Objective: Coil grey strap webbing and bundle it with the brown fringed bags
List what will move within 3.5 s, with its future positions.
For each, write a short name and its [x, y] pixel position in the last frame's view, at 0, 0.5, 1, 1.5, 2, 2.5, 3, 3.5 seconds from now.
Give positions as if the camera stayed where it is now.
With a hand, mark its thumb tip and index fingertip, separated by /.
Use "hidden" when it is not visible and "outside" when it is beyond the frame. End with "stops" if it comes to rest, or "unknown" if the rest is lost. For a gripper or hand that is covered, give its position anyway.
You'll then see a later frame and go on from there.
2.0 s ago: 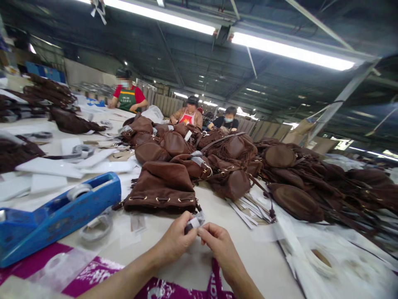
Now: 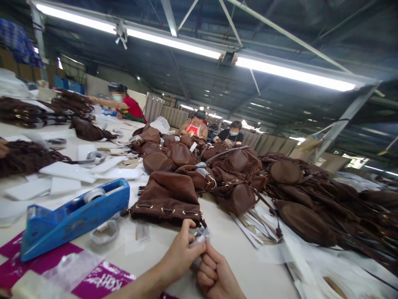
brown fringed bag stack: [168, 198] [168, 198] [168, 198] [178, 203] [187, 207] [187, 207] [184, 198] [188, 198]
coiled grey strap: [199, 243] [199, 242] [199, 235] [243, 241] stops
coiled grey strap with tag: [104, 233] [104, 233] [104, 233] [121, 249] [140, 267] [142, 266] [142, 228] [151, 212]
left hand: [202, 245]/[199, 232] [195, 232]/[194, 239] [208, 269]/[212, 247] [161, 203]/[162, 207] [187, 206]/[183, 214] [177, 219]/[173, 223] [162, 210]/[163, 214] [170, 196]/[171, 198]
right hand: [205, 239]/[208, 254] [207, 239]/[208, 254] [205, 236]/[210, 258] [233, 219]/[234, 221] [183, 242]/[176, 230] [180, 236]/[177, 238] [205, 219]/[197, 207] [196, 224]/[195, 213]

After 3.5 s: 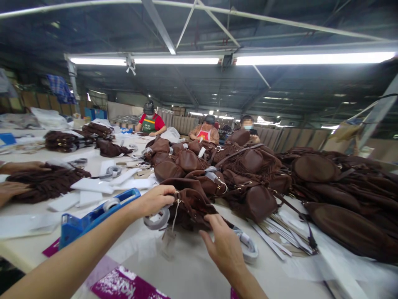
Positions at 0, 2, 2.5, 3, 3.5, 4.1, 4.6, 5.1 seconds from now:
brown fringed bag stack: [188, 203] [118, 156] stops
brown fringed bag: [206, 182] [206, 182] [208, 184] [200, 202] [189, 226] [196, 226] [198, 204] [198, 204]
grey wrapped strap: [211, 176] [211, 176] [210, 173] [210, 194] [210, 226] [230, 235] outside outside

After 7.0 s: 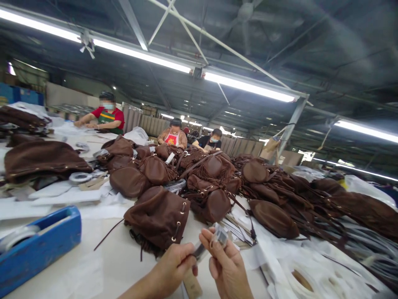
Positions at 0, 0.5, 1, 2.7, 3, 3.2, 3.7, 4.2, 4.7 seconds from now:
grey wrapped strap: [211, 242] [188, 241] [183, 246] [172, 257] [167, 250] [168, 253] [170, 261] [199, 246] [204, 251]
left hand: [197, 258]/[196, 275] [184, 256]/[189, 261] [184, 237]/[187, 248] unknown
right hand: [211, 240]/[206, 233] [190, 250]/[178, 238] [188, 249]/[173, 238] [175, 273]/[173, 277] [167, 268]/[168, 272] [196, 249]/[192, 263] [228, 253]/[227, 260] [219, 280]/[218, 290] [224, 276]/[226, 289]

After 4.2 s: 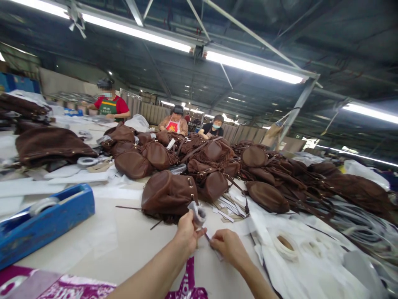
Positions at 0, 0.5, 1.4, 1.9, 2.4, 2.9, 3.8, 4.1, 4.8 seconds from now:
grey wrapped strap: [197, 215] [201, 220] [181, 226] [183, 227] [179, 229] [180, 227] [183, 220] [182, 216] [181, 216]
white cardboard strip: [213, 244] [212, 246] [198, 279] [191, 272] [197, 247] [186, 240] [176, 227] [170, 212] [183, 243]
left hand: [191, 210]/[196, 212] [200, 212]/[202, 218] [183, 216]/[184, 223] [183, 217]/[185, 224] [182, 219]/[181, 231] [182, 220]/[179, 233] [173, 223]/[178, 227] [173, 219]/[174, 226] [171, 221]/[172, 227]
right hand: [214, 241]/[213, 247] [218, 237]/[219, 246] [228, 282]/[216, 278] [214, 281]/[206, 286] [202, 249]/[209, 261] [190, 240]/[195, 252] [178, 221]/[179, 226] [178, 218]/[178, 223] [172, 223]/[174, 224]

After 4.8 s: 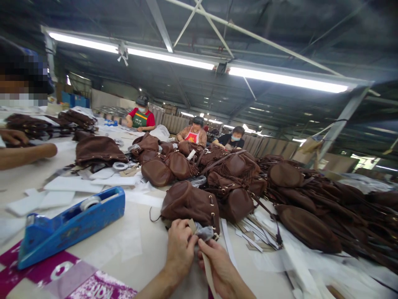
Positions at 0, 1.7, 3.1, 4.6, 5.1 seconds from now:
grey wrapped strap: [204, 233] [190, 233] [187, 238] hidden hidden
white cardboard strip: [206, 264] [188, 223] [187, 235] hidden hidden
left hand: [194, 236]/[195, 243] [191, 230]/[187, 239] [189, 236]/[188, 239] unknown
right hand: [197, 239]/[197, 240] [192, 234]/[192, 242] [192, 232]/[188, 241] outside outside

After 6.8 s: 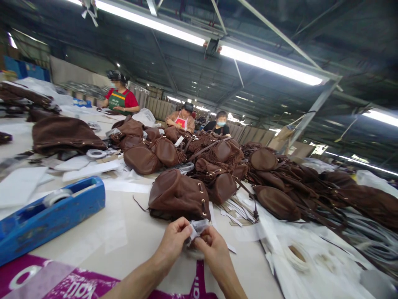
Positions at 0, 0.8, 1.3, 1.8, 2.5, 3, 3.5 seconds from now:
brown fringed bag: [178, 196] [178, 196] [178, 196] [180, 197] [158, 188] [154, 180] [147, 187]
grey wrapped strap: [197, 230] [197, 230] [201, 227] [201, 234] [159, 242] [139, 232] [97, 213]
left hand: [194, 227]/[190, 234] [192, 233]/[188, 225] [191, 239]/[197, 232] [171, 202]/[179, 191] [170, 186]/[175, 187] [166, 169]/[170, 173] [147, 149]/[152, 153]
right hand: [193, 237]/[195, 235] [199, 231]/[197, 237] [197, 225]/[197, 233] [203, 240]/[208, 252] [207, 225]/[204, 232] [168, 203]/[160, 197] [176, 199]/[178, 196]

